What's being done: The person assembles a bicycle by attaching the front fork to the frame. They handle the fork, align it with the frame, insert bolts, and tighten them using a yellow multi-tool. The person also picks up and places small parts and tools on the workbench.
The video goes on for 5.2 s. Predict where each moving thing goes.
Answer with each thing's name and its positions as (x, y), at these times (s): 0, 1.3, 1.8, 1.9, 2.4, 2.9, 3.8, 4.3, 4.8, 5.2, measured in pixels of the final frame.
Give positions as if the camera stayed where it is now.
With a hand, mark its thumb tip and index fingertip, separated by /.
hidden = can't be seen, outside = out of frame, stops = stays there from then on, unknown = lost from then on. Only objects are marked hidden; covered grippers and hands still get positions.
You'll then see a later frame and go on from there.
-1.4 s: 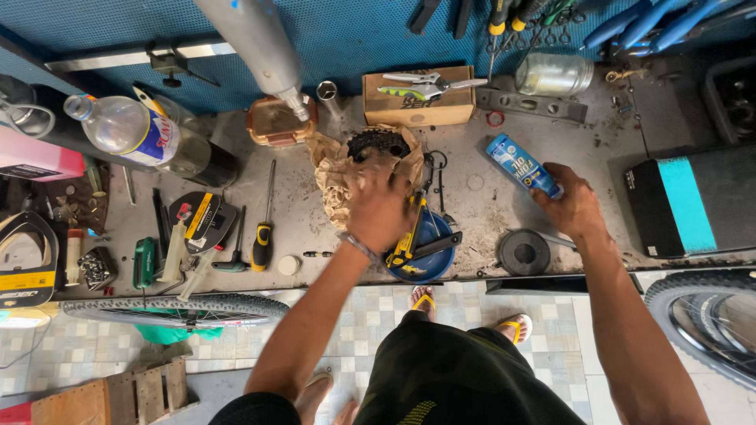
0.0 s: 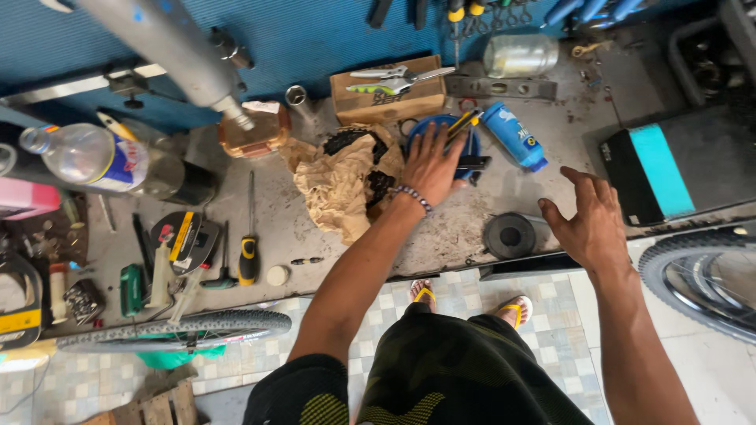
blue bowl holding a yellow cutter and tools: (443, 148) (440, 80) stops
dark grey tape roll: (510, 236) (481, 207) (410, 177) (411, 180) (406, 174) (179, 196) stops
worn dark-handled screwdriver: (541, 220) (543, 188) (208, 226) stops
front bicycle wheel with knobby tire: (709, 289) (709, 289) (709, 289) (709, 289) (709, 289) (709, 289) (709, 289) (709, 289) (709, 289) outside
left hand: (466, 179)/(465, 127) (481, 207)/(473, 185) (416, 175)/(402, 158) (413, 176)/(399, 159) (401, 172)/(389, 153) (454, 224)/(434, 224) (551, 382)/(551, 360) outside outside outside
right hand: (544, 203)/(565, 167) (562, 205)/(563, 195) (551, 215)/(556, 201) (551, 218)/(555, 204) (548, 234)/(557, 220) (550, 255)/(552, 243) (729, 388)/(746, 372) outside outside outside

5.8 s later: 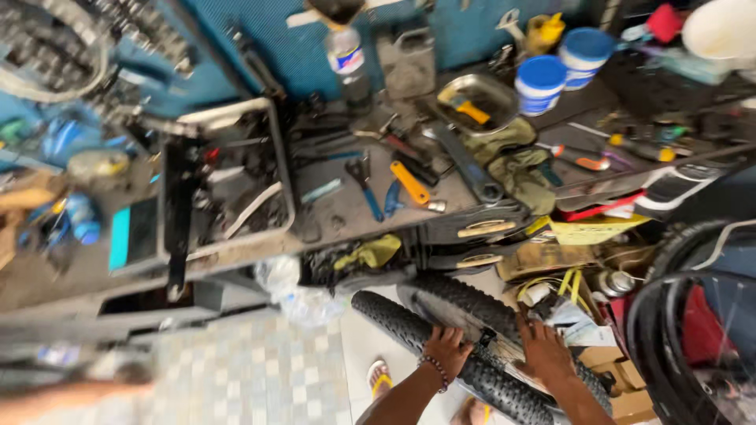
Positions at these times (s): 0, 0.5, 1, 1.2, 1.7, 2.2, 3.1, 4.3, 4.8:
front bicycle wheel with knobby tire: (449, 360) (438, 364) (356, 355) (316, 337) (239, 309) (227, 299) (237, 291) stops
rear bicycle wheel with cassette: (502, 336) (501, 314) (423, 322) (394, 313) (279, 275) (384, 138) stops
olive green rag: (514, 165) (514, 165) (514, 165) (514, 165) (514, 165) (514, 165) (514, 165) (604, 75) outside
long dark chain whip tool: (463, 159) (463, 159) (463, 159) (463, 159) (463, 159) (463, 159) (463, 159) (508, 57) (514, 42)
flat orange-handled tool: (410, 182) (410, 182) (410, 182) (410, 182) (410, 182) (410, 182) (410, 182) (410, 182) (472, 75)
left hand: (471, 352)/(471, 342) (448, 373)/(453, 359) (348, 374)/(359, 340) (315, 358)/(325, 323) (269, 310)/(272, 297) (290, 305)/(293, 289) (487, 274)/(489, 261) (535, 99)/(496, 59) (520, 99)/(493, 58)
right hand: (514, 369)/(523, 319) (536, 325)/(552, 281) (473, 339)/(477, 295) (428, 317)/(421, 283) (357, 287)/(345, 258) (401, 296)/(398, 271) (538, 205)/(535, 189) (604, 92)/(599, 69) outside

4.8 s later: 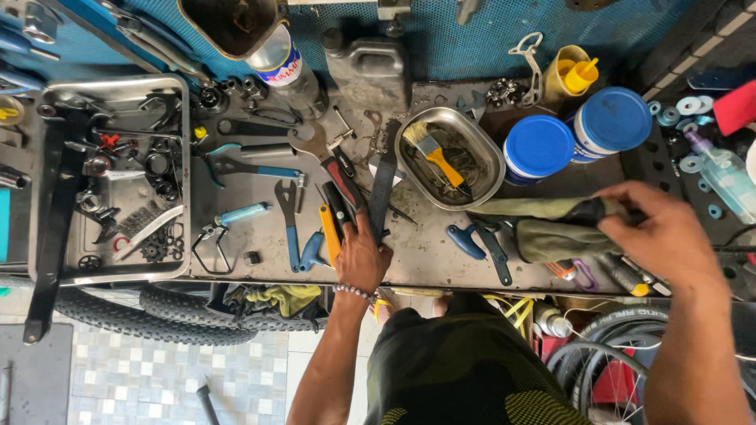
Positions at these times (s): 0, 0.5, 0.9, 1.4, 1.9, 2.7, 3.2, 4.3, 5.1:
olive green rag: (561, 228) (689, 248) (585, 256) hidden hidden hidden hidden hidden hidden
long dark chain whip tool: (380, 195) (379, 198) (377, 211) (361, 269) hidden hidden hidden hidden hidden
flat orange-handled tool: (331, 234) (330, 244) (328, 246) (312, 298) hidden hidden hidden hidden hidden
left hand: (383, 249)/(359, 207) (384, 255)/(359, 214) (382, 262)/(361, 239) (368, 324)/(347, 310) outside outside outside outside outside
right hand: (609, 221)/(605, 195) (678, 232)/(687, 227) (569, 230)/(579, 205) (415, 285)/(409, 263) outside outside outside outside outside

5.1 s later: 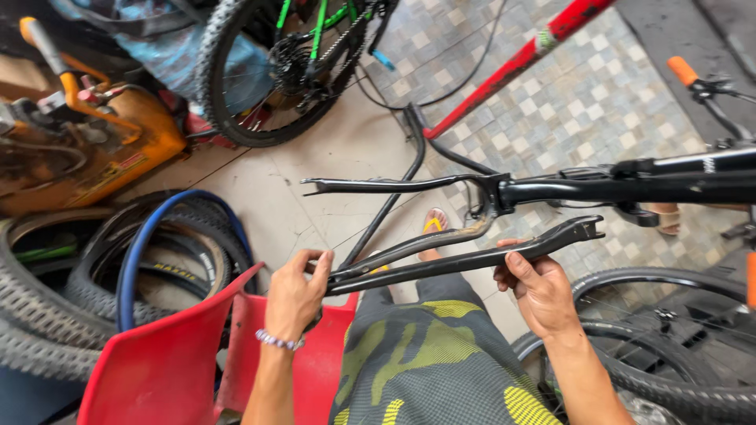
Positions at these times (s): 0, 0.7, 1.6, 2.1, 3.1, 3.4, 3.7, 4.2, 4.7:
black bicycle seat stay with forked end: (461, 262) (489, 264) (468, 256) (469, 261) (469, 260) (469, 261) (474, 258) (467, 257) (455, 250)
left hand: (328, 253)/(323, 256) (340, 260)/(334, 263) (329, 252)/(321, 254) (338, 261)/(329, 259) (432, 281)/(391, 280) (435, 282)/(394, 281) (439, 278)/(399, 278) (436, 275)/(396, 276) (433, 268)/(395, 268)
right hand: (514, 256)/(501, 247) (552, 249)/(537, 246) (526, 245)/(512, 237) (522, 254)/(508, 244) (645, 224)/(677, 200) (632, 224)/(650, 200) (619, 222)/(628, 203) (628, 223)/(634, 205) (629, 220)/(636, 203)

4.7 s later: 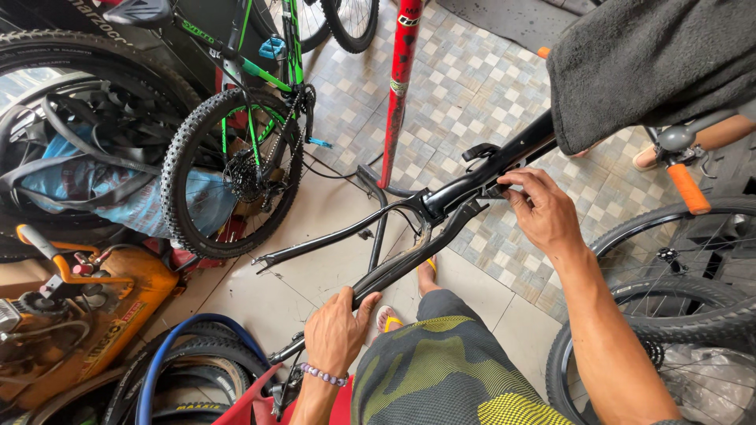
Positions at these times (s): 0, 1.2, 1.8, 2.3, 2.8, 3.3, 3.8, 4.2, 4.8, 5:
black bicycle seat stay with forked end: (390, 272) (395, 282) (400, 291) (398, 292) stops
small black suspension rocker link: (496, 190) (492, 200) (491, 212) stops
left hand: (378, 294)/(350, 309) (378, 309)/(346, 312) (376, 330)/(345, 324) stops
right hand: (506, 191)/(502, 177) (490, 221)/(492, 189) (490, 226)/(488, 200) (491, 223)/(489, 198) (490, 222)/(487, 200) (492, 228)/(485, 203) (492, 227)/(487, 203) (491, 228)/(486, 204) (491, 229)/(485, 203) (486, 241)/(487, 199)

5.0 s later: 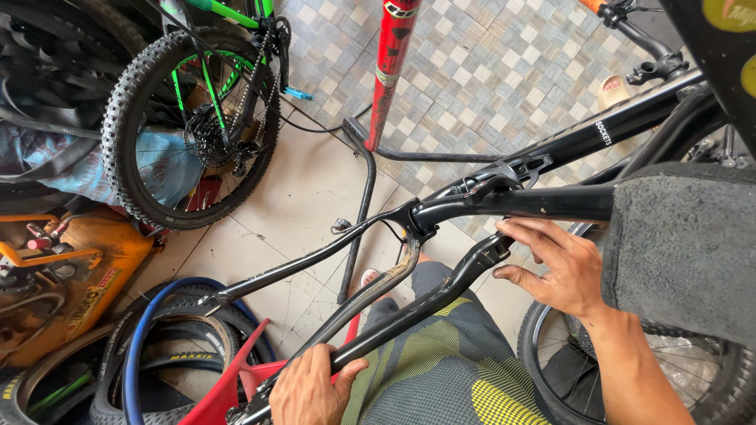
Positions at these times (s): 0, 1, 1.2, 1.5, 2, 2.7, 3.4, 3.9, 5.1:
black bicycle seat stay with forked end: (387, 327) (385, 324) (384, 325) (384, 324) (366, 326) (369, 331) (370, 331) (369, 330) hidden
left hand: (364, 362)/(328, 352) (363, 352)/(329, 352) (365, 355)/(330, 355) (368, 349)/(334, 354) (447, 291)/(424, 286) (464, 282)/(427, 265) (469, 281)/(432, 282) (462, 284)/(434, 256) outside
right hand: (495, 273)/(502, 223) (487, 274)/(497, 226) (490, 271)/(499, 226) (493, 265)/(498, 230) (491, 264)/(497, 228) (493, 261)/(495, 231) (494, 260)/(494, 228) (493, 260)/(499, 225) outside

